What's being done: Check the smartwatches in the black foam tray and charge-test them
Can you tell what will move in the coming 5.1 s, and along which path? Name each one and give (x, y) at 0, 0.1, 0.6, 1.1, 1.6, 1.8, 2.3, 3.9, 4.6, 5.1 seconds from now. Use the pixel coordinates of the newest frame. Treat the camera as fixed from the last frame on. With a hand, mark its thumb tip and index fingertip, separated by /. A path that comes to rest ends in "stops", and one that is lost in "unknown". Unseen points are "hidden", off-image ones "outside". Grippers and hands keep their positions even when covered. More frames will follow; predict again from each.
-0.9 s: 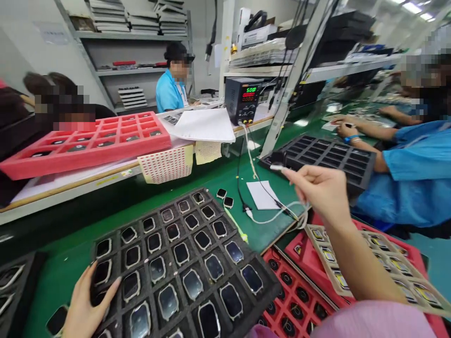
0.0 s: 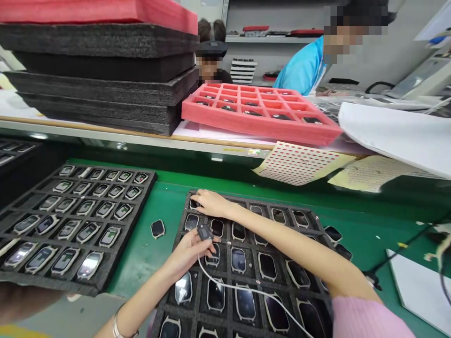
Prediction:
watch charger with white cable: (205, 233) (203, 233) (205, 240) (202, 242) (201, 243) (202, 241) (200, 230) hidden hidden hidden
square smartwatch: (195, 202) (194, 201) (208, 236) (205, 239) (205, 240) (205, 238) (201, 192) (198, 197) stops
left hand: (212, 237)/(213, 233) (213, 245)/(213, 235) (213, 248)/(215, 239) (210, 240)/(208, 243) (209, 243)/(207, 245) (210, 240)/(208, 243) (211, 242)/(208, 243) (50, 231)/(50, 224) (2, 234)/outside outside
right hand: (198, 206)/(192, 201) (195, 206)/(191, 201) (210, 244)/(199, 228) (206, 248)/(197, 230) (205, 248)/(195, 230) (207, 244)/(198, 227) (196, 201)/(198, 192) unknown

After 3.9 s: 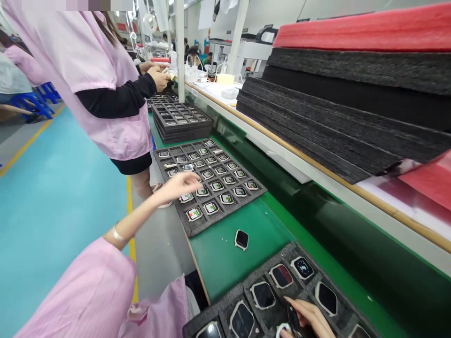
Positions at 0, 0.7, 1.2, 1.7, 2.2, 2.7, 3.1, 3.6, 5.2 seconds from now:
opened smartwatch with yellow battery: hidden (169, 157) (171, 153) (228, 237) (272, 310) (273, 316) (278, 329) (277, 327) hidden
left hand: (203, 188)/(200, 182) (176, 165)/(167, 164) (173, 148)/(176, 152) (221, 233)/(240, 248) (267, 313)/(278, 315) (270, 330)/(279, 311) (270, 335)/(286, 324) (270, 324)/outside unknown

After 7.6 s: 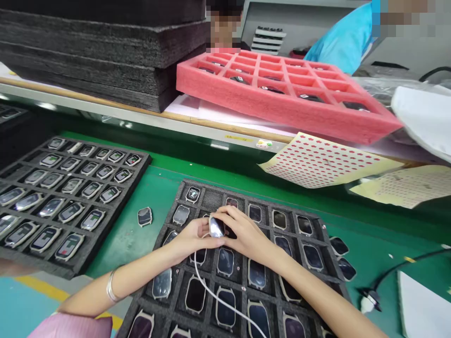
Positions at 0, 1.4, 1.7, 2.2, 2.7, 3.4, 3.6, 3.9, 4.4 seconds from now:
watch charger with white cable: (211, 228) (209, 234) (211, 234) (211, 235) (211, 242) (212, 232) stops
square smartwatch: (217, 227) (213, 231) (214, 231) (214, 233) (214, 240) (217, 231) stops
left hand: (225, 245)/(225, 226) (221, 236)/(221, 231) (219, 236)/(221, 228) (221, 238)/(220, 232) (219, 247)/(221, 247) (219, 261)/(224, 235) (220, 256)/(223, 234) (220, 250)/(222, 233) (220, 250)/(222, 234)
right hand: (217, 236)/(208, 218) (216, 250)/(209, 219) (213, 240)/(208, 221) (213, 244)/(208, 221) (223, 246)/(213, 230) (220, 249)/(214, 219) (218, 242)/(214, 222) stops

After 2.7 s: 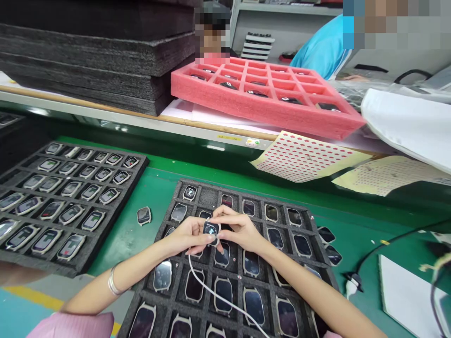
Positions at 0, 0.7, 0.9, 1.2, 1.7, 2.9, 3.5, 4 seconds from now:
square smartwatch: (211, 230) (214, 223) (214, 225) (212, 226) (212, 226) (210, 198) stops
square smartwatch: (226, 201) (226, 201) (226, 201) (226, 201) (226, 201) (214, 223) (211, 227) (211, 229)
left hand: (216, 237)/(218, 238) (217, 250)/(221, 227) (218, 246)/(220, 226) (217, 240)/(219, 226) (218, 240)/(219, 227) (221, 240)/(221, 223) (218, 236)/(219, 227) (216, 236)/(216, 232)
right hand: (219, 236)/(210, 222) (217, 240)/(211, 212) (216, 234)/(212, 215) (215, 232)/(209, 217) (215, 235)/(210, 218) (217, 233)/(209, 216) (212, 235)/(208, 219) (211, 242)/(209, 219)

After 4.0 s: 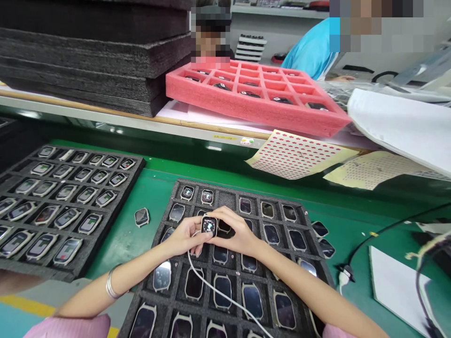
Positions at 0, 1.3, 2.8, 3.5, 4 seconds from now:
watch charger with white cable: (206, 229) (208, 229) (228, 233) (232, 239) (230, 235)
square smartwatch: (209, 226) (211, 227) (229, 204) stops
square smartwatch: (245, 204) (245, 204) (233, 232) (237, 238) (236, 233)
left hand: (214, 234)/(213, 230) (215, 238)/(216, 228) (243, 240)/(236, 234) (240, 246)/(240, 250) (241, 244)/(237, 241)
right hand: (210, 240)/(207, 217) (212, 241)/(208, 218) (234, 237)/(228, 220) (244, 239)/(231, 227) (238, 249)/(232, 222)

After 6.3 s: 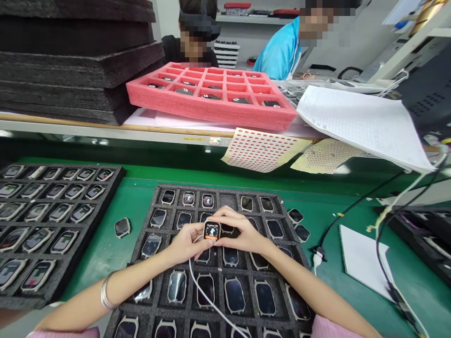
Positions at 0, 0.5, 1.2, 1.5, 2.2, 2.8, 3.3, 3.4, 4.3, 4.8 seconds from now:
watch charger with white cable: (209, 233) (208, 223) (224, 229) (221, 232) (226, 245) (225, 245) (225, 244) (225, 244) (218, 235) (219, 237)
square smartwatch: (212, 230) (229, 198) (229, 203) stops
square smartwatch: (247, 203) (243, 211) (239, 222) (226, 230) (234, 244) (230, 243) (228, 243) (229, 242) (222, 232) (223, 234)
light green pen: hidden hidden hidden hidden (328, 294) (414, 248) (348, 256) (341, 249) (338, 244) (338, 244)
left hand: (216, 241)/(214, 240) (217, 237)/(218, 225) (238, 252)/(232, 236) (233, 238)/(230, 233) (237, 250)/(233, 253) (234, 249)/(230, 249) (233, 250)/(232, 250) (234, 250)/(232, 251) (227, 238)/(227, 236) (226, 241)/(226, 229)
right hand: (217, 246)/(207, 220) (227, 207)/(224, 193) (238, 230)/(231, 210) (226, 240)/(218, 222) (326, 299)/(316, 288) (379, 242)/(373, 241) (335, 251)/(351, 265) (336, 253)/(351, 264) (221, 248)/(215, 218) (223, 248)/(216, 217)

